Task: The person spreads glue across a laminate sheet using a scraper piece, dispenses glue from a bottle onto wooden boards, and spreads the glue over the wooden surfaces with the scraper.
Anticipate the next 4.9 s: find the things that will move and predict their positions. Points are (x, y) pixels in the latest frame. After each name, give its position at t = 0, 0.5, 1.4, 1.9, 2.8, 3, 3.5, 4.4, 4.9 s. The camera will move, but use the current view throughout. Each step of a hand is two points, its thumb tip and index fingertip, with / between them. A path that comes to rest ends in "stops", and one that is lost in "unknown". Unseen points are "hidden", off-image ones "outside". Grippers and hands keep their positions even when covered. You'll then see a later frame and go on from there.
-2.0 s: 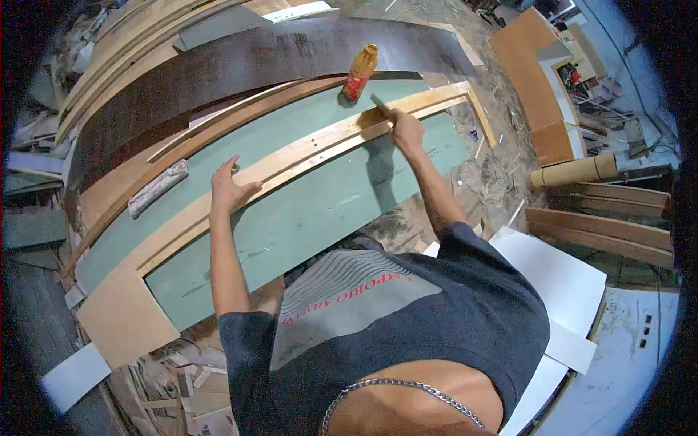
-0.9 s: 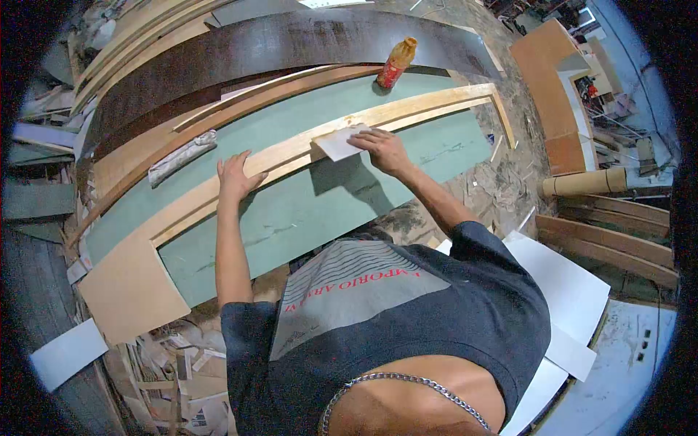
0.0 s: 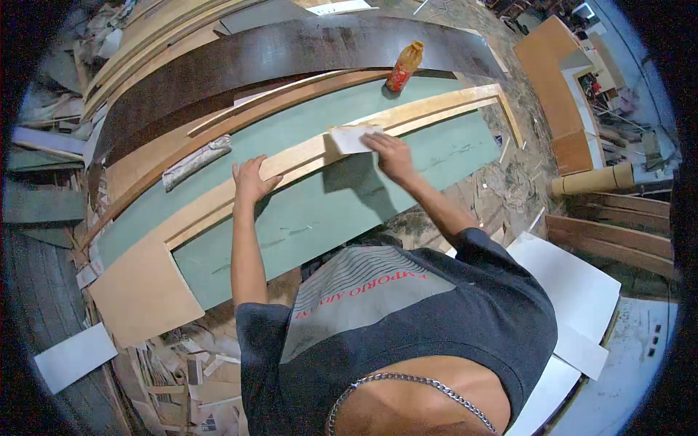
flat white glue-stained scraper: (352, 138) (391, 112) (321, 142) (313, 160) (343, 142) (341, 151) (347, 142) (255, 172) (270, 170)
left hand: (280, 178)/(264, 156) (277, 180)/(264, 157) (242, 199)/(227, 167) (233, 202)/(223, 178) (233, 204)/(223, 180) (233, 204)/(224, 180) (233, 205)/(223, 179) (185, 227)/(170, 207) (186, 228)/(170, 212)
right hand: (379, 150)/(364, 138) (405, 126)/(397, 116) (352, 144)/(333, 136) (345, 167)/(323, 158) (370, 151)/(352, 142) (369, 156)/(351, 149) (376, 153)/(358, 143) (276, 190)/(271, 178) (302, 170)/(281, 163)

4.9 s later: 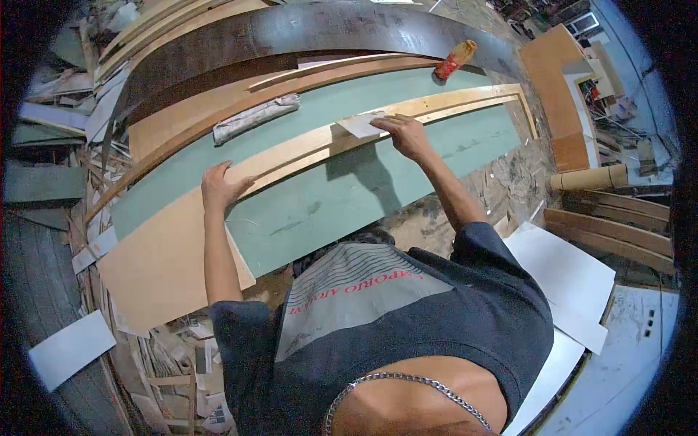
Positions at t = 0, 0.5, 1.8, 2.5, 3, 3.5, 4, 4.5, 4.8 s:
flat white glue-stained scraper: (361, 125) (356, 130) (332, 143) (503, 126) (519, 140) (540, 111) (551, 161) (530, 159) (532, 160)
plastic glue bottle with red label: (454, 61) (454, 61) (454, 61) (454, 61) (434, 49) (437, 165) (506, 112) (507, 99) (541, 77)
left hand: (251, 180)/(229, 163) (252, 179)/(230, 164) (254, 180)/(233, 164) (451, 73)/(434, 55) (454, 61)/(430, 49) (466, 194)/(431, 174) (515, 135)/(515, 94) (521, 113)/(518, 75) (560, 95)/(554, 51)
right hand: (393, 129)/(374, 120) (382, 141)/(366, 131) (351, 153)/(341, 141) (508, 137)/(504, 137) (524, 147)/(521, 148) (547, 122)/(540, 119) (558, 175)/(552, 172) (540, 169)/(533, 167) (543, 171)/(534, 165)

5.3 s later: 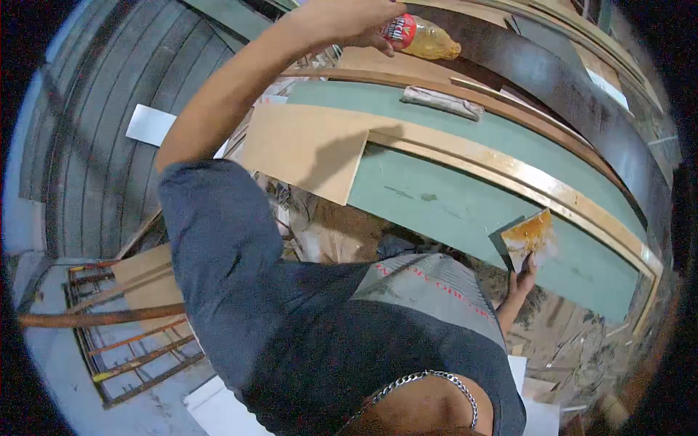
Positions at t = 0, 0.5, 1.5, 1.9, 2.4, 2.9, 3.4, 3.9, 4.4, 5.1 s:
plastic glue bottle with red label: (417, 38) (438, 80) (465, 131) stops
left hand: (386, 54)/(385, 15) (412, 83)/(431, 58) (448, 130)/(463, 114) (449, 133)/(468, 117) (446, 135)/(465, 117) stops

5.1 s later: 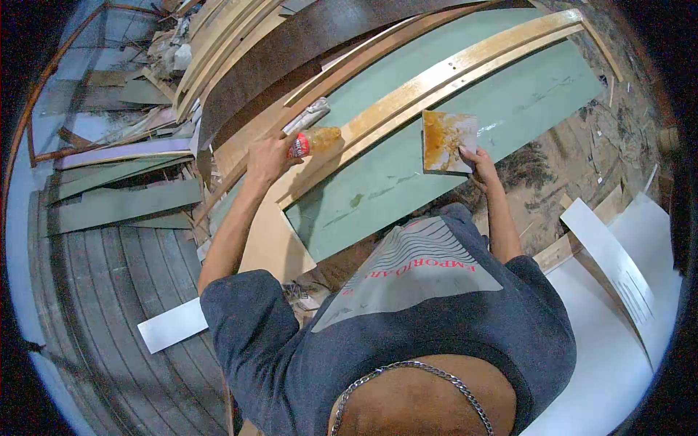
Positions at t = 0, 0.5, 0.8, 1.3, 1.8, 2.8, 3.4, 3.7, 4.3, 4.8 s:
flat white glue-stained scraper: (448, 142) (448, 141) (448, 142) (449, 141) (443, 137) (254, 231) (267, 231) (269, 229) (210, 257) (233, 251)
plastic glue bottle with red label: (311, 143) (308, 141) (313, 148) (296, 165) (252, 216) (210, 283) (218, 286) (203, 297) (205, 299) (226, 291)
left hand: (300, 163)/(295, 137) (297, 162)/(294, 133) (302, 168)/(297, 140) (289, 184)/(278, 160) (251, 232)/(239, 215) (214, 292)/(206, 289) (217, 295)/(206, 291) (212, 306)/(203, 304) (214, 310)/(200, 304) (231, 300)/(220, 297)
right hand: (462, 150)/(458, 144) (462, 151)/(459, 145) (462, 149)/(459, 144) (461, 148)/(459, 144) (456, 146)/(458, 142) (260, 234)/(264, 229) (273, 234)/(275, 228) (274, 233)/(278, 225) (217, 256)/(217, 251) (239, 253)/(240, 245)

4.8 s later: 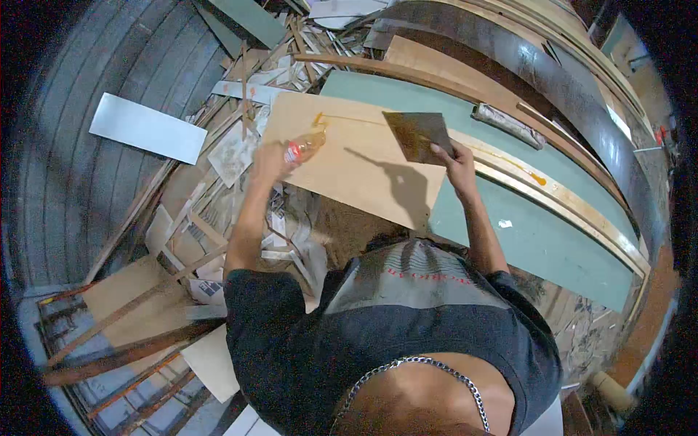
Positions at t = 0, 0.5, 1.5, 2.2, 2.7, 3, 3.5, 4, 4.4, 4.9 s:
flat white glue-stained scraper: (419, 136) (443, 151) (412, 178) (581, 212) (562, 197) (566, 198) (569, 199) (554, 179) (534, 159) (507, 167)
plastic glue bottle with red label: (302, 148) (304, 129) (308, 75) (512, 90) (505, 99) (476, 88) (472, 95) (465, 89) (460, 90) (457, 91)
left hand: (296, 163)/(282, 146) (300, 151)/(286, 128) (312, 99)/(299, 83) (513, 107)/(502, 86) (506, 115)/(491, 93) (480, 99)/(458, 79) (476, 107)/(461, 88) (471, 103)/(457, 91) (470, 105)/(455, 97) (464, 113)/(455, 95)
right hand: (434, 148)/(432, 141) (457, 160)/(457, 153) (424, 194)/(414, 184) (577, 223)/(577, 219) (564, 210)/(564, 199) (568, 212)/(568, 200) (575, 216)/(575, 204) (559, 199)/(557, 190) (540, 177)/(540, 167) (525, 185)/(524, 168)

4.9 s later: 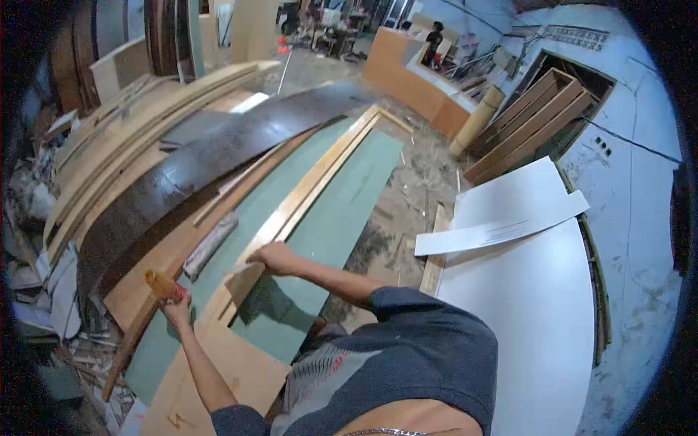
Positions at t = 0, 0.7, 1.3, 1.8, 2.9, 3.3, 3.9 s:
flat white glue-stained scraper: (244, 279) (250, 276) (247, 276) (241, 273) (208, 380) (240, 259) (198, 305)
left hand: (187, 292)/(169, 289) (274, 348)/(260, 337) (278, 349)/(267, 339) (278, 349)/(269, 340) (279, 351)/(270, 340) (280, 349)/(272, 342) (283, 344)/(271, 338)
right hand: (264, 265)/(249, 260) (272, 267)/(252, 268) (268, 271)/(250, 270) (261, 268)/(245, 265) (224, 374)/(212, 372) (252, 271)/(245, 261) (218, 313)/(216, 309)

